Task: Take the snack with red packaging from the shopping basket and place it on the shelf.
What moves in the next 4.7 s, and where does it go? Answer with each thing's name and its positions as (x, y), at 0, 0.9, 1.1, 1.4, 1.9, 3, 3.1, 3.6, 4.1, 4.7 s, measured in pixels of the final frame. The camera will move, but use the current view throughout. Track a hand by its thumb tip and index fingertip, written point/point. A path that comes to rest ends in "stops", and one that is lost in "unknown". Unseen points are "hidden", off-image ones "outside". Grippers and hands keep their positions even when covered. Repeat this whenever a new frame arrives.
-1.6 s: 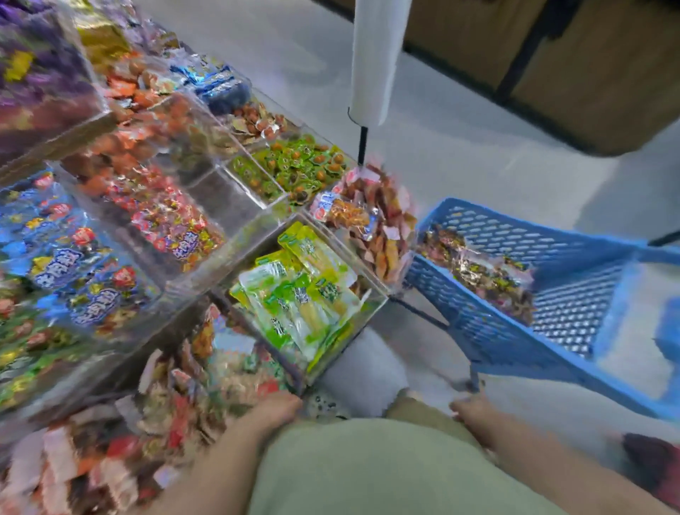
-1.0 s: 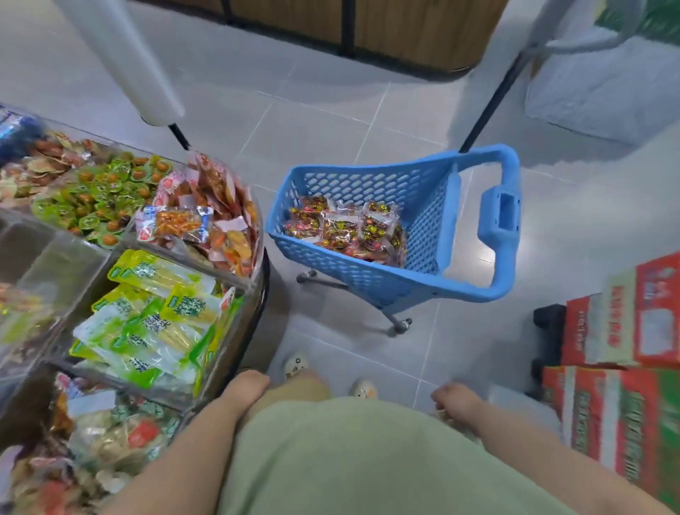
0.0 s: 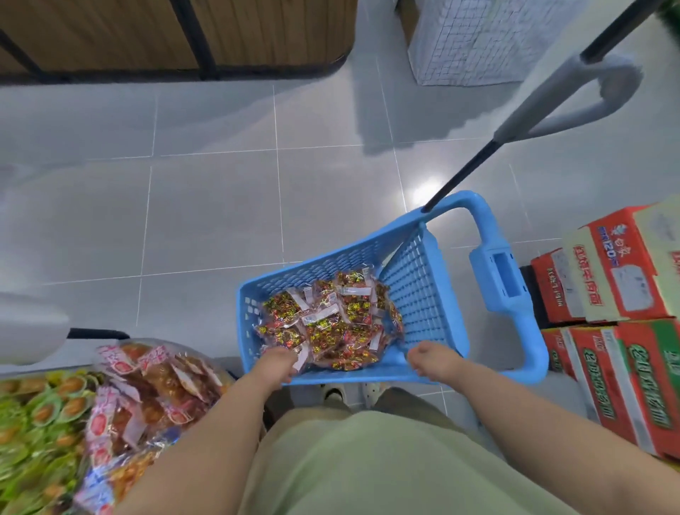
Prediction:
red beef cube snack packet: (324, 327) (324, 328) (318, 327) (315, 314) (302, 343) hidden hidden hidden hidden hidden
red beef cube snack packet: hidden (326, 297) (326, 297) (326, 297) (325, 311) (307, 343) (306, 344) (302, 337) (268, 405) outside
red beef cube snack packet: (356, 297) (356, 297) (356, 297) (356, 297) (356, 297) (348, 302) (349, 307) (327, 306) (294, 358) outside
left hand: (291, 356)/(295, 361) (287, 351)/(291, 352) (290, 345)/(292, 349) (285, 313)/(315, 331) (300, 339)/(294, 332) (305, 333)/(304, 335) (305, 333)/(302, 335) (299, 321)/(301, 322) (272, 380)/(272, 372) outside
right hand: (413, 357)/(410, 359) (326, 330)/(342, 317) (324, 328)/(331, 318) (328, 321)/(321, 306) (330, 313)/(341, 304) (350, 301)/(354, 280) (352, 308)/(354, 285) (333, 313)/(321, 297) (296, 361)/(296, 303) outside

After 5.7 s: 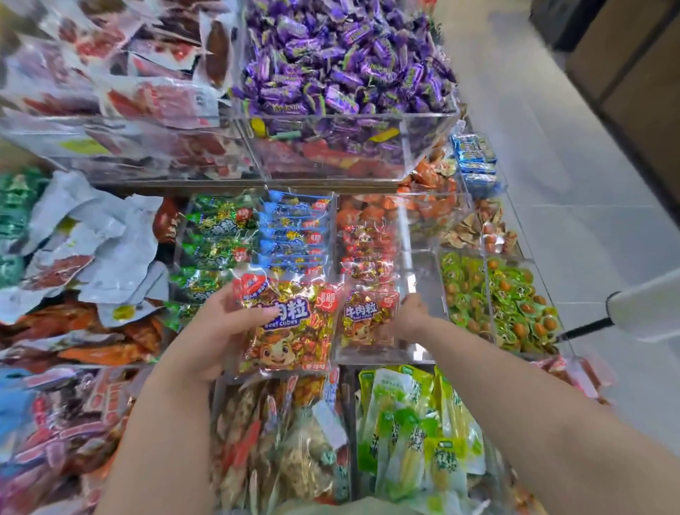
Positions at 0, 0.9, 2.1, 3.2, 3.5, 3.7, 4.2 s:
red beef cube snack packet: (287, 323) (284, 314) (403, 285) (366, 299) stops
red beef cube snack packet: (368, 316) (369, 316) (371, 331) stops
left hand: (281, 323)/(281, 287) (279, 312)/(274, 284) (286, 272)/(281, 271) (282, 269)/(283, 266) (281, 272)/(283, 266) (279, 272)/(282, 267) (274, 270)/(283, 267)
right hand: (367, 334)/(403, 305) (368, 331)/(409, 296) (414, 290)/(428, 269) (357, 312)/(385, 284) (404, 251)/(401, 269) (385, 244)/(375, 253) (391, 232)/(401, 240)

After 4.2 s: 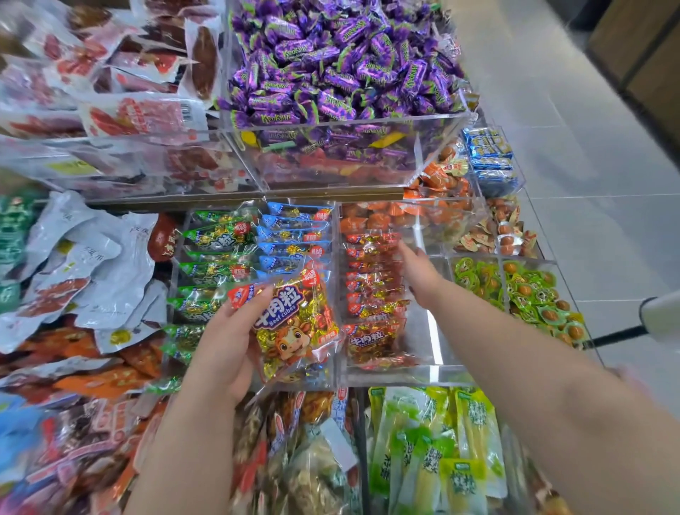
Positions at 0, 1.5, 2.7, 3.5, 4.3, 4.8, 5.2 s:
red beef cube snack packet: (289, 322) (431, 271) (426, 256) (461, 308) hidden hidden hidden
left hand: (271, 291)/(280, 286) (400, 348)/(383, 272) (404, 351)/(386, 274) (503, 452)/(512, 452) outside outside outside
right hand: (398, 240)/(410, 247) (452, 276)/(445, 255) (427, 265)/(443, 245) outside/(529, 513) outside outside outside

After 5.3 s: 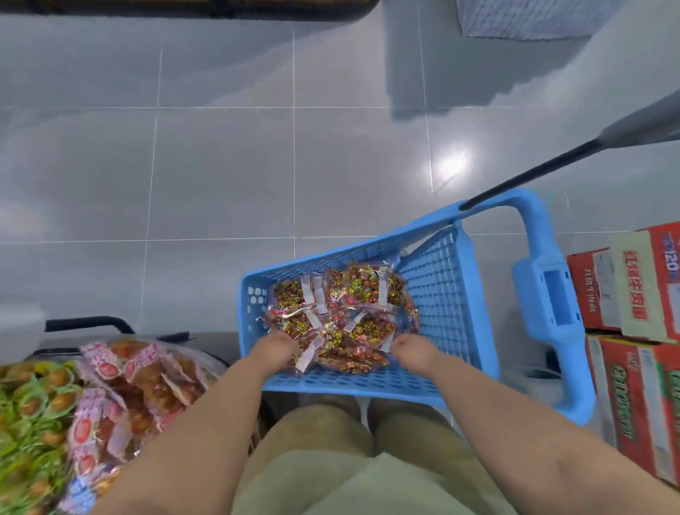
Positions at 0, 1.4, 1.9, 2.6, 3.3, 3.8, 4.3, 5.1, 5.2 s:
red beef cube snack packet: (369, 330) (353, 332) (326, 328) (315, 325) hidden hidden hidden hidden hidden
red beef cube snack packet: (369, 286) (369, 286) (365, 283) (369, 285) (318, 329) (316, 336) (262, 378) outside outside
red beef cube snack packet: hidden hidden hidden hidden (370, 289) (366, 292) (344, 310) outside outside
left hand: (290, 344)/(289, 352) (327, 321)/(329, 337) (308, 321)/(308, 316) (312, 310)/(311, 301) (315, 308)/(298, 310) (307, 311)/(294, 313) (251, 359)/(233, 358) outside outside
right hand: (393, 347)/(392, 352) (353, 343)/(365, 320) (364, 275)/(388, 266) (376, 267)/(380, 261) (376, 315)/(379, 272) (370, 297)/(370, 279) (350, 323)/(345, 295) outside outside

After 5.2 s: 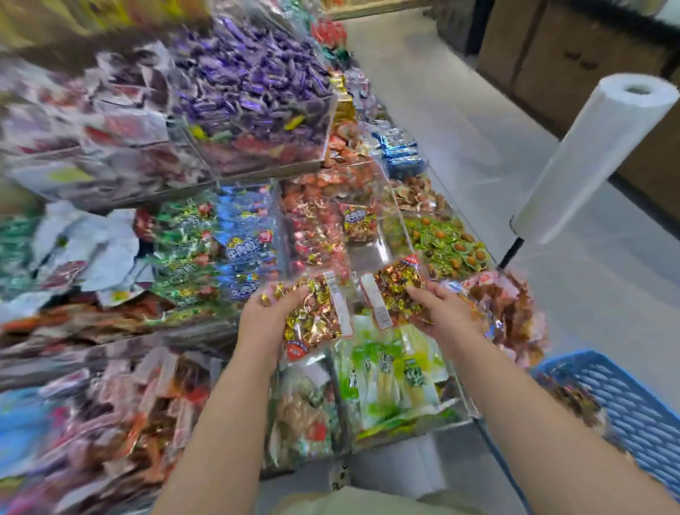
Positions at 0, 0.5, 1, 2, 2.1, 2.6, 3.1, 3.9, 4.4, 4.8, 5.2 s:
red beef cube snack packet: (312, 313) (270, 238) (319, 205) (292, 225) (292, 222) (290, 218) (286, 206) (282, 201) (312, 193) (297, 198) (305, 223)
red beef cube snack packet: (395, 293) (360, 224) (354, 166) (370, 197) (362, 203) (352, 208) (351, 221) (339, 209) (335, 193) (330, 175) (330, 175)
left hand: (313, 287)/(292, 288) (266, 212)/(236, 226) (313, 174)/(278, 184) (289, 199)/(261, 202) (287, 196)/(259, 202) (286, 199)/(262, 205) (289, 192)/(276, 206) (286, 189)/(274, 203) (290, 194)/(272, 206) (288, 191)/(297, 203) (319, 222)/(303, 214)
right hand: (405, 288)/(409, 285) (371, 232)/(382, 208) (354, 185)/(358, 166) (375, 198)/(393, 183) (373, 208)/(381, 189) (371, 235)/(373, 193) (368, 235)/(358, 216) (357, 224)/(350, 190) (334, 202)/(335, 197) (316, 237)/(303, 219) (316, 245)/(312, 199)

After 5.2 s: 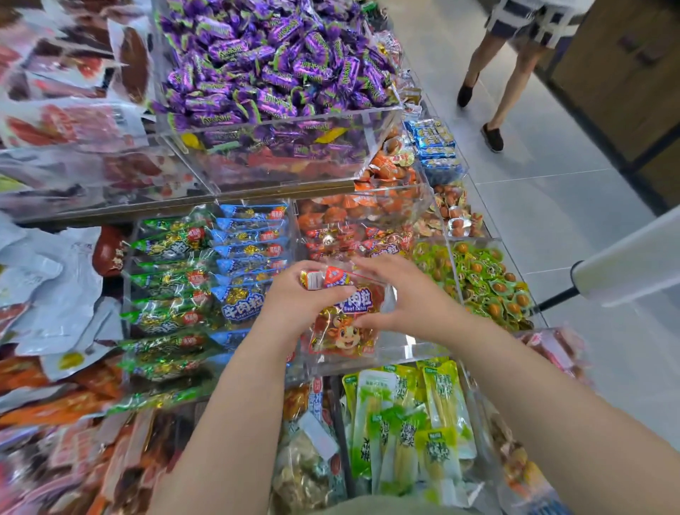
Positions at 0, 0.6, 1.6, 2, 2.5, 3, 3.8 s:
red beef cube snack packet: (312, 292) (324, 293) (328, 293) (329, 291) (351, 273) (371, 265) (409, 262)
red beef cube snack packet: (346, 313) (399, 252) (384, 244) (383, 243) (399, 233) (399, 233) hidden
left hand: (357, 291)/(335, 271) (323, 251)/(318, 253) (330, 254)/(325, 255) (335, 251)/(328, 255) (329, 253)/(334, 246) (379, 293)/(368, 236) (379, 317)/(367, 263)
right hand: (351, 325)/(348, 251) (412, 245)/(414, 238) (382, 273)/(378, 235) (386, 277)/(380, 233) (373, 273)/(368, 261) (404, 262)/(398, 244) (426, 270)/(429, 246)

